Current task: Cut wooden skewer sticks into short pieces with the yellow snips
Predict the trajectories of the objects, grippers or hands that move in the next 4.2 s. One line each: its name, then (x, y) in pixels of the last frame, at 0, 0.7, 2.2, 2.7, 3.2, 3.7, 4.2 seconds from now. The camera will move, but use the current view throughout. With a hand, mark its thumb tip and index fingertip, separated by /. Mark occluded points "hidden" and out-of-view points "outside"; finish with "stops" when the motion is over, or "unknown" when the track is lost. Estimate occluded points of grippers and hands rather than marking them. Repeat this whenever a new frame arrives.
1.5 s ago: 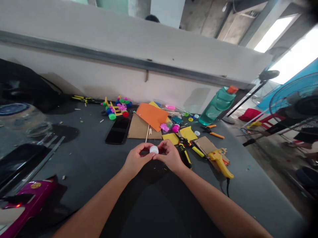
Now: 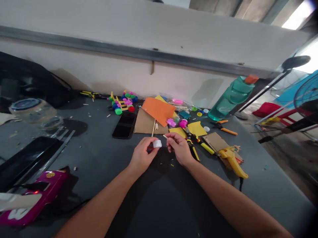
short wooden stick piece: (165, 137) (164, 143) (162, 143) (161, 144) stops
left hand: (156, 147)/(159, 141) (157, 147)/(159, 139) (156, 142)/(155, 140) (155, 141)/(157, 140) (160, 146)/(160, 141) (157, 143)/(159, 140) (154, 141)/(160, 141)
right hand: (167, 139)/(165, 137) (167, 145)/(164, 144) (165, 149)/(164, 148) (163, 149)/(163, 151) (164, 147)/(164, 148) (163, 149)/(164, 151) (163, 150)/(164, 152)

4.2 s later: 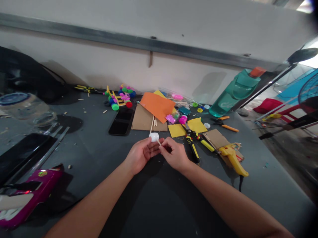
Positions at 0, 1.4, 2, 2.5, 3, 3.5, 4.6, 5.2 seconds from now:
white joined bottle caps: (154, 137) (158, 143) stops
left hand: (152, 138)/(159, 138) (157, 149)/(159, 142) (157, 148)/(159, 140) (156, 143)/(159, 139) (160, 147)/(159, 142) stops
right hand: (162, 148)/(163, 150) (159, 151)/(160, 138) (159, 147)/(158, 142) (161, 148)/(160, 140) (163, 148)/(160, 139) stops

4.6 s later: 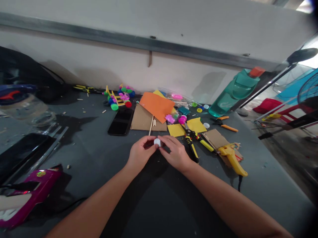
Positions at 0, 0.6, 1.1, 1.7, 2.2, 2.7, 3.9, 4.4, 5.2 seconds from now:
white joined bottle caps: (158, 142) (158, 143) (157, 143) (155, 144) (157, 142) (159, 144) (152, 138) (146, 137) (158, 141)
left hand: (157, 145)/(157, 139) (158, 147)/(157, 141) (161, 147)/(157, 140) (159, 147)/(155, 143) (155, 140)/(156, 136) (158, 142)/(159, 139) (150, 138)/(153, 134) (143, 137)/(147, 133) (155, 142)/(158, 142)
right hand: (161, 147)/(157, 137) (161, 147)/(157, 139) (162, 146)/(157, 138) (161, 148)/(155, 141) (156, 150)/(160, 132) (159, 148)/(156, 138) (169, 138)/(165, 136) (171, 135)/(167, 137) (185, 157)/(184, 143)

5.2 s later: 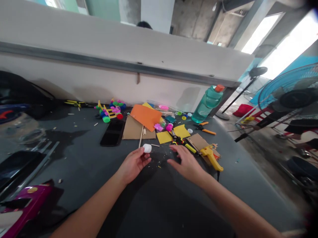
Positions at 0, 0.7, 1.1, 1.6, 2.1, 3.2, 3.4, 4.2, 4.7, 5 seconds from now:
white joined bottle caps: (147, 148) (153, 153) (153, 154) (153, 155) (152, 155) (150, 151) stops
yellow hot glue gun: (211, 157) (211, 157) (211, 157) (211, 157) (211, 157) (210, 153) (222, 149) (170, 163) stops
left hand: (145, 149)/(147, 149) (154, 155)/(154, 151) (153, 155)/(153, 151) (153, 154)/(152, 152) (153, 154)/(153, 152) (149, 150)/(150, 149) stops
right hand: (170, 160)/(169, 147) (155, 159)/(154, 152) (155, 158)/(154, 153) (155, 156)/(155, 152) (155, 155)/(154, 151) (208, 157)/(213, 157) (218, 154)/(218, 153) (168, 164)/(164, 170) stops

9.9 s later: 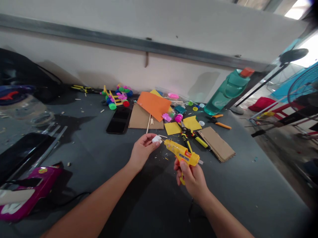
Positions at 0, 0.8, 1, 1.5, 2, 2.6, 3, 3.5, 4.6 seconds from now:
white joined bottle caps: (157, 139) (152, 139) (146, 136) (148, 142) (152, 143) (165, 149) stops
yellow hot glue gun: (183, 155) (234, 141) (224, 149) (225, 153) stops
left hand: (160, 143)/(157, 136) (148, 134)/(153, 132) (140, 130)/(154, 133) (144, 133)/(156, 141) (149, 135)/(160, 144) (161, 144)/(167, 146) (165, 149)/(164, 145) stops
right hand: (179, 161)/(175, 165) (224, 145)/(227, 147) (220, 153)/(229, 154) (187, 148)/(186, 138) (172, 147)/(170, 149) (167, 155)/(166, 145) stops

